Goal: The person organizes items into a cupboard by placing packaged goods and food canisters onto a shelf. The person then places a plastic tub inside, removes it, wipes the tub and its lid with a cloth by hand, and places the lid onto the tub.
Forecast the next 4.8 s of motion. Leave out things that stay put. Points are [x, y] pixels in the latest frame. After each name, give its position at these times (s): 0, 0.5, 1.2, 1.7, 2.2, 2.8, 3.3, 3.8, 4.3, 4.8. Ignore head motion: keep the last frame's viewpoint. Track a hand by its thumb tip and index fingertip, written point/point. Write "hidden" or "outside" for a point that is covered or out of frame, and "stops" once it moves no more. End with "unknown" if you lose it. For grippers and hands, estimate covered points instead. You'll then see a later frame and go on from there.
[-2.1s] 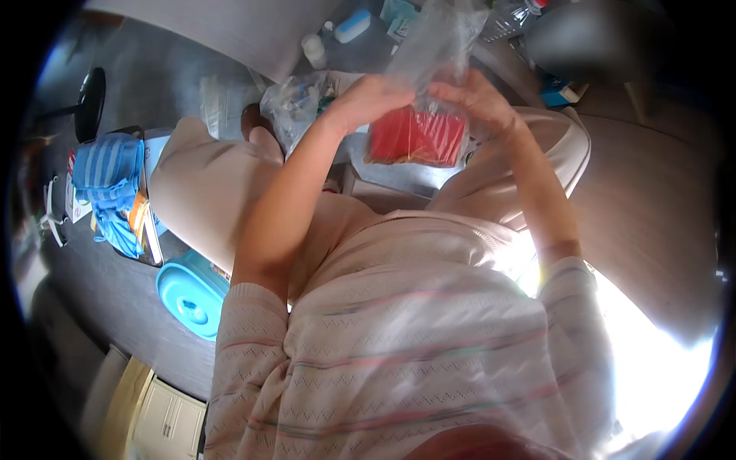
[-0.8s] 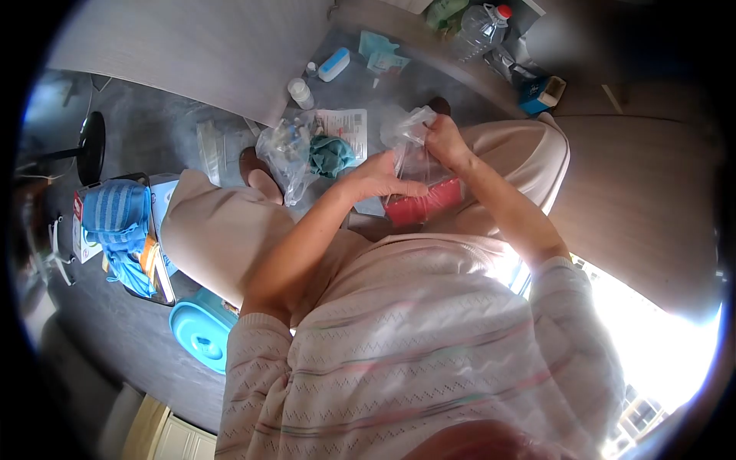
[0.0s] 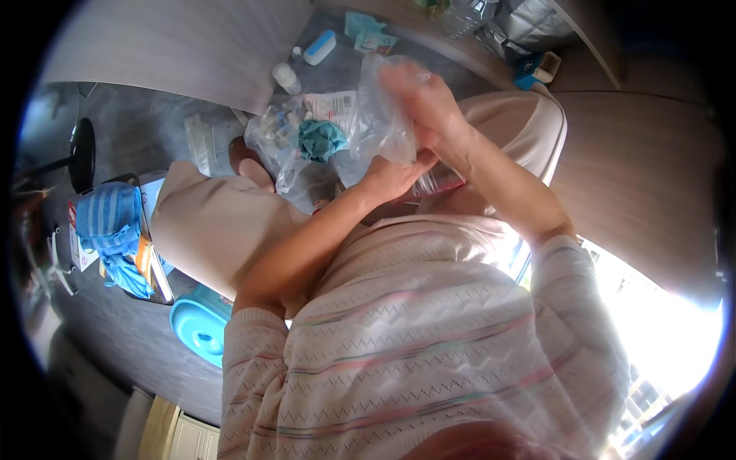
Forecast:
red packets in clear plastic bag: [432, 181] [417, 198] [410, 164] [363, 95] [352, 89] [346, 97] [342, 96] [323, 102] [300, 111] [177, 191]
left hand: [438, 161]/[432, 139] [417, 152]/[419, 143] [398, 149]/[413, 131] [315, 76]/[339, 67] [289, 78]/[328, 54] [293, 75]/[327, 59] [293, 78]/[318, 65] [297, 86]/[309, 79] [277, 130]/[283, 86] [148, 249]/[127, 172]
right hand: [386, 67]/[381, 69] [391, 155]/[380, 145] [398, 121]/[390, 116] [390, 94]/[387, 96] [384, 95]/[381, 101] [385, 112]/[381, 103] [387, 138]/[367, 105] [353, 142]/[344, 114] [343, 143]/[329, 114] [255, 196]/[239, 131]

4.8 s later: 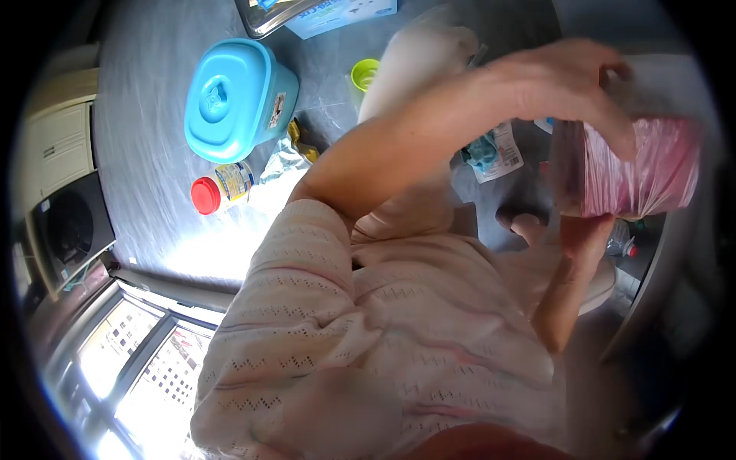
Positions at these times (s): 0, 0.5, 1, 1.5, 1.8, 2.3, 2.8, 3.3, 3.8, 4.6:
red packets in clear plastic bag: [627, 167] [309, 76] [336, 100] [328, 116] [338, 121] [338, 121] [338, 121] [320, 118] [321, 118] [370, 103]
left hand: [621, 146]/[622, 90] [304, 80]/[299, 71] [327, 111]/[329, 107] [320, 120]/[315, 120] [331, 100]/[321, 91] [538, 6]/outside [376, 34]/[375, 30] [323, 118]/[319, 118] [324, 114]/[330, 117] [371, 99]/[369, 99]
right hand: [609, 219]/[593, 156] [565, 155]/[559, 127] [555, 151]/[552, 130] [569, 192]/[567, 171] [620, 262]/[627, 252] [533, 327]/[534, 326] [557, 306]/[559, 299] [608, 284]/[609, 279] [606, 288]/[608, 284] [598, 299]/[597, 296]

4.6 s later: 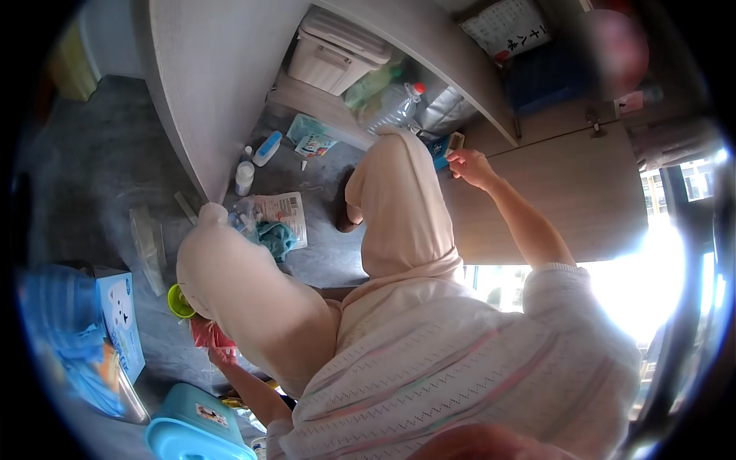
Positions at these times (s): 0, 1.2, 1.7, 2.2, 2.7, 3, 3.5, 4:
red packets in clear plastic bag: [213, 333] [224, 348] [426, 162] [443, 137] [462, 137] [447, 132] [437, 139] [437, 135]
left hand: [209, 334]/[209, 330] [202, 392]/[195, 378] [448, 193]/[444, 189] [461, 161]/[442, 158] [479, 143]/[476, 130] [462, 141]/[423, 113] [380, 145]/[394, 110] [406, 116]/[407, 109]
right hand: [453, 163]/[449, 161] [472, 125]/[461, 118] [430, 150]/[395, 152] [456, 139]/[422, 126] [466, 143]/[430, 130] [459, 139]/[424, 121] [452, 145]/[415, 126] [440, 141]/[404, 128]

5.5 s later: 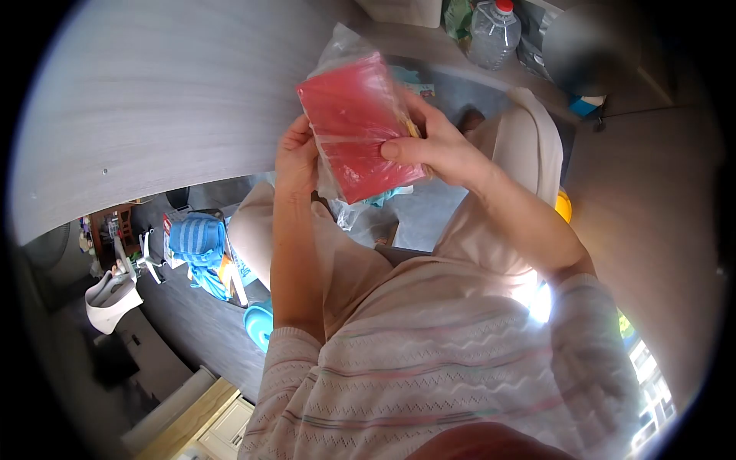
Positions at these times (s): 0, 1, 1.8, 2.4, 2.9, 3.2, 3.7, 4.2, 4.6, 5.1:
red packets in clear plastic bag: [361, 127] [348, 116] [350, 97] [371, 71] [465, 1] outside outside outside hidden hidden
left hand: [326, 130]/[327, 109] [318, 138]/[334, 103] [307, 120]/[334, 82] [326, 100]/[355, 62] [444, 28]/[446, 3] outside outside outside stops
right hand: [386, 149]/[380, 88] [370, 135]/[383, 89] [387, 177]/[398, 84] [391, 159]/[427, 64] [482, 59]/[519, 26] [605, 14]/outside outside unknown

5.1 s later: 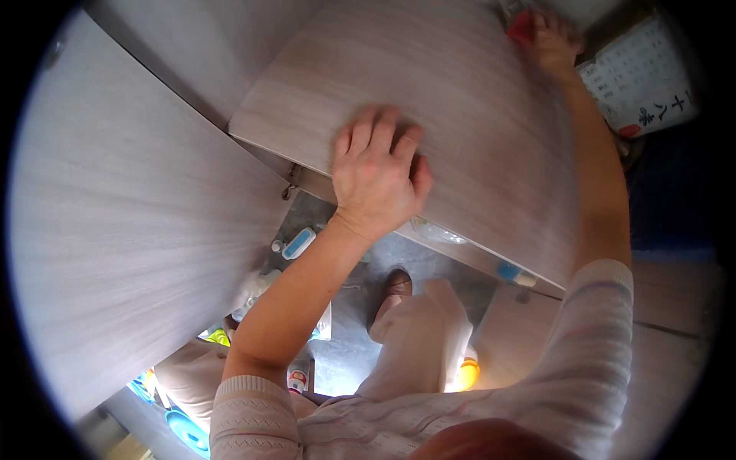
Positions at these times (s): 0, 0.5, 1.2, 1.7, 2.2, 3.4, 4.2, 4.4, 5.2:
red packets in clear plastic bag: [534, 31] [542, 34] [546, 36] [553, 52] stops
cereal canister with yellow lid: [467, 370] [467, 370] [467, 370] [467, 370] [467, 370] [452, 370] [458, 340] [473, 318] [488, 318]
left hand: [417, 161]/[417, 131] [417, 159]/[418, 131] [416, 160]/[414, 134] [417, 160]/[415, 129] [402, 143]/[395, 123] [250, 379]/[247, 367] [254, 373]/[251, 361] [253, 375]/[253, 363] [259, 373]/[259, 360]
right hand: [530, 38]/[543, 7] [536, 40]/[551, 16] [526, 48]/[529, 34] [516, 43]/[518, 27] [519, 343]/[523, 332] [453, 386]/[465, 375] [476, 355]/[488, 342] [499, 351]/[498, 334] [526, 379]/[513, 349]

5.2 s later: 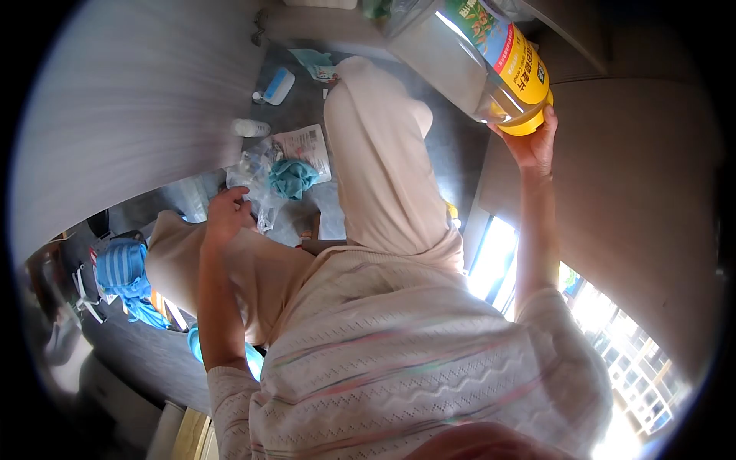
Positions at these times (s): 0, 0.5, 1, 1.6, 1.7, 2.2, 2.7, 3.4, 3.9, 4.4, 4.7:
cereal canister with yellow lid: [477, 58] [287, 52] [278, 92] [287, 99] [285, 104] [286, 110] [283, 108] [286, 106] [282, 95] outside outside
left hand: [246, 204]/[245, 190] [169, 126]/[204, 93] [209, 159]/[229, 116] [209, 164]/[240, 127] [202, 166]/[239, 128] [214, 168]/[242, 133] [223, 162]/[240, 132] [222, 164]/[240, 132] [223, 173]/[235, 125] [259, 160]/[250, 119] [267, 155]/[262, 124]
right hand: [549, 105]/[519, 85] [425, 31]/outside [359, 32]/outside [348, 33]/outside [345, 38]/[335, 1] [333, 53]/[329, 12] [329, 47]/[330, 8] [333, 51]/[336, 9] [325, 40]/outside unknown

